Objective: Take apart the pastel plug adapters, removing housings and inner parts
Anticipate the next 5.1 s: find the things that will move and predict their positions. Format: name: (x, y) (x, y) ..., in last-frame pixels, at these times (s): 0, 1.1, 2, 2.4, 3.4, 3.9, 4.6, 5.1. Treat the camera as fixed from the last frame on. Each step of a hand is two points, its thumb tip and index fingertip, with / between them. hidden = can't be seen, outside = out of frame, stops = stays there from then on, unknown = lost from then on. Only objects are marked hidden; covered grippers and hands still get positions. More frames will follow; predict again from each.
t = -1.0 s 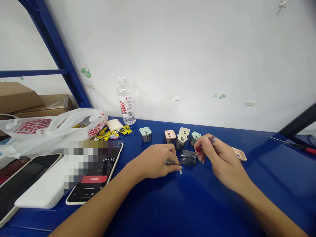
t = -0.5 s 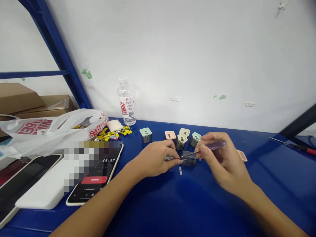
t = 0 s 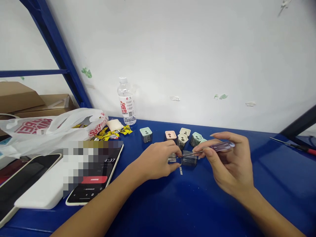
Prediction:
purple-handled screwdriver: (212, 149) (202, 158) (200, 157) (202, 160) (204, 161) (207, 163) (207, 151) (187, 169)
left hand: (180, 166)/(180, 159) (182, 169)/(180, 165) (181, 169)/(179, 165) (182, 169)/(183, 164) (184, 167)/(182, 163) (184, 169)/(188, 169) (177, 163)/(181, 158) (172, 160)/(180, 149)
right hand: (204, 149)/(214, 138) (201, 160)/(200, 143) (201, 160)/(203, 131) (202, 163)/(200, 138) (208, 163)/(202, 151) (202, 165)/(200, 161) (202, 148)/(198, 150) (185, 173)/(181, 170)

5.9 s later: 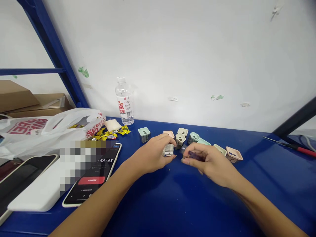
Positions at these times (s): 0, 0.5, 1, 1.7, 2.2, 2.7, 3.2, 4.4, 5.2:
purple-handled screwdriver: (196, 156) (192, 153) (191, 153) (196, 150) (186, 151) (193, 147) (196, 145) (206, 145) (199, 157)
cream adapter top with inner body: (168, 150) (176, 158) (178, 158) (165, 147) (165, 156) (166, 159) (166, 157) (168, 154) (172, 163)
left hand: (174, 156)/(176, 149) (181, 160)/(186, 148) (180, 161)/(191, 144) (173, 152)/(171, 147) (167, 160)/(172, 163) (175, 169)/(174, 165) (176, 164)/(174, 166) (179, 163)/(181, 150) (177, 167)/(186, 156)
right hand: (182, 160)/(185, 161) (179, 153)/(184, 156) (175, 161)/(185, 155) (191, 139)/(187, 145) (185, 144)/(183, 149) (199, 137)/(194, 141) (202, 136)/(197, 138) (208, 140)/(207, 140) (195, 160)/(197, 138)

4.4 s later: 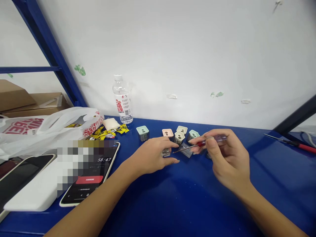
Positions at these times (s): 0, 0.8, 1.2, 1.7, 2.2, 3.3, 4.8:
purple-handled screwdriver: (204, 143) (197, 156) (194, 151) (191, 153) (192, 154) (192, 151) (202, 154)
cream adapter top with inner body: (166, 152) (170, 161) (169, 162) (169, 161) (169, 162) (168, 157) (174, 155)
smoky transparent adapter housing: (186, 151) (186, 151) (186, 151) (186, 151) (186, 151) (186, 151) (185, 158)
left hand: (178, 161)/(179, 148) (176, 166)/(185, 155) (174, 166)/(183, 155) (173, 166)/(182, 155) (172, 166)/(182, 156) (169, 163)/(180, 149) (188, 184)/(190, 145)
right hand: (206, 137)/(206, 138) (193, 158)/(195, 136) (194, 152)/(191, 129) (194, 152)/(190, 130) (190, 156)/(186, 133) (192, 153)/(190, 134) (185, 169)/(184, 159)

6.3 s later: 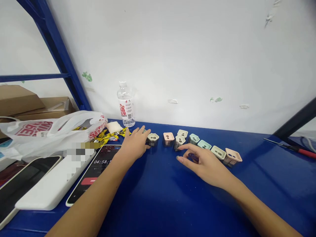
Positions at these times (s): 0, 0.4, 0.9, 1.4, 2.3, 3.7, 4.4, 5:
mint green adapter top with inner body: (144, 132) (156, 155) (173, 158) (167, 155) (166, 146) (172, 146) (175, 147) (179, 153)
smoky transparent adapter housing: hidden (159, 159) (183, 161) (181, 164) (175, 163) hidden hidden hidden
left hand: (148, 144)/(151, 131) (160, 166)/(159, 154) (181, 165)/(183, 152) (171, 157)/(174, 152) (168, 148)/(172, 139) (176, 141)/(175, 145) (177, 144)/(177, 143) (181, 149)/(181, 152)
right hand: (179, 158)/(178, 152) (177, 163)/(177, 154) (183, 170)/(183, 158) (185, 160)/(182, 153) (179, 161)/(178, 156) (181, 149)/(186, 147) (179, 151)/(185, 152) (181, 161)/(182, 149)

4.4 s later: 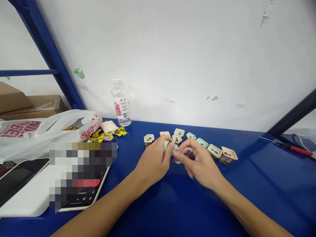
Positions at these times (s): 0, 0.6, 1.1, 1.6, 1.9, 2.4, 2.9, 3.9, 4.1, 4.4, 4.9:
purple-handled screwdriver: (190, 155) (192, 158) (192, 160) (195, 156) (194, 156) (194, 154) (192, 155) (193, 157) (192, 160) (196, 157) (195, 158)
mint green adapter top with inner body: (170, 147) (173, 153) (174, 156) (177, 152) (178, 152) (176, 146) (177, 148) (172, 154) (174, 156) stops
left hand: (173, 143)/(173, 142) (177, 148)/(177, 151) (178, 151)/(177, 155) (180, 151)/(182, 148) (180, 152)/(184, 149) (178, 148)/(178, 137) (179, 152)/(174, 136) (181, 165)/(174, 151) (181, 166)/(174, 152) (182, 165)/(174, 149) (180, 165)/(175, 149)
right hand: (174, 151)/(181, 152) (176, 161)/(178, 149) (176, 163)/(180, 154) (178, 155)/(183, 149) (176, 154)/(181, 150) (177, 148)/(180, 161) (176, 152)/(182, 167) (175, 153)/(181, 163) (176, 155)/(178, 163) (181, 155)/(182, 165) (179, 156)/(182, 169)

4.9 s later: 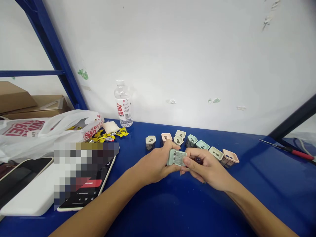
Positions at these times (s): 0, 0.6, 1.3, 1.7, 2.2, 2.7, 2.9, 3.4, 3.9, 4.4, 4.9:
purple-handled screwdriver: (198, 160) (198, 163) (190, 164) (185, 164) (186, 161) (194, 155) (193, 156) (193, 157) (191, 163) (194, 160) (194, 155)
mint green adapter top with inner body: (176, 158) (176, 157) (168, 160) (167, 162) (166, 162) (167, 158) (167, 158) (168, 156) stops
small metal strip: hidden hidden (180, 164) (180, 162) (179, 160) (179, 157) (177, 157) (177, 157) (176, 162) (178, 160) (179, 158)
left hand: (182, 166)/(177, 151) (177, 163)/(176, 150) (174, 172)/(167, 160) (172, 175)/(167, 162) (172, 174)/(167, 161) (174, 169)/(168, 157) (174, 169)/(168, 157) (175, 165)/(169, 155) (174, 168)/(169, 157) stops
right hand: (182, 158)/(184, 171) (180, 158)/(181, 170) (183, 164)/(180, 161) (185, 166)/(181, 168) (184, 161)/(180, 165) (182, 153)/(181, 157) (181, 154)/(179, 156) (178, 158)/(176, 157) (178, 165)/(175, 163) (180, 161)/(174, 159) (181, 153)/(183, 157)

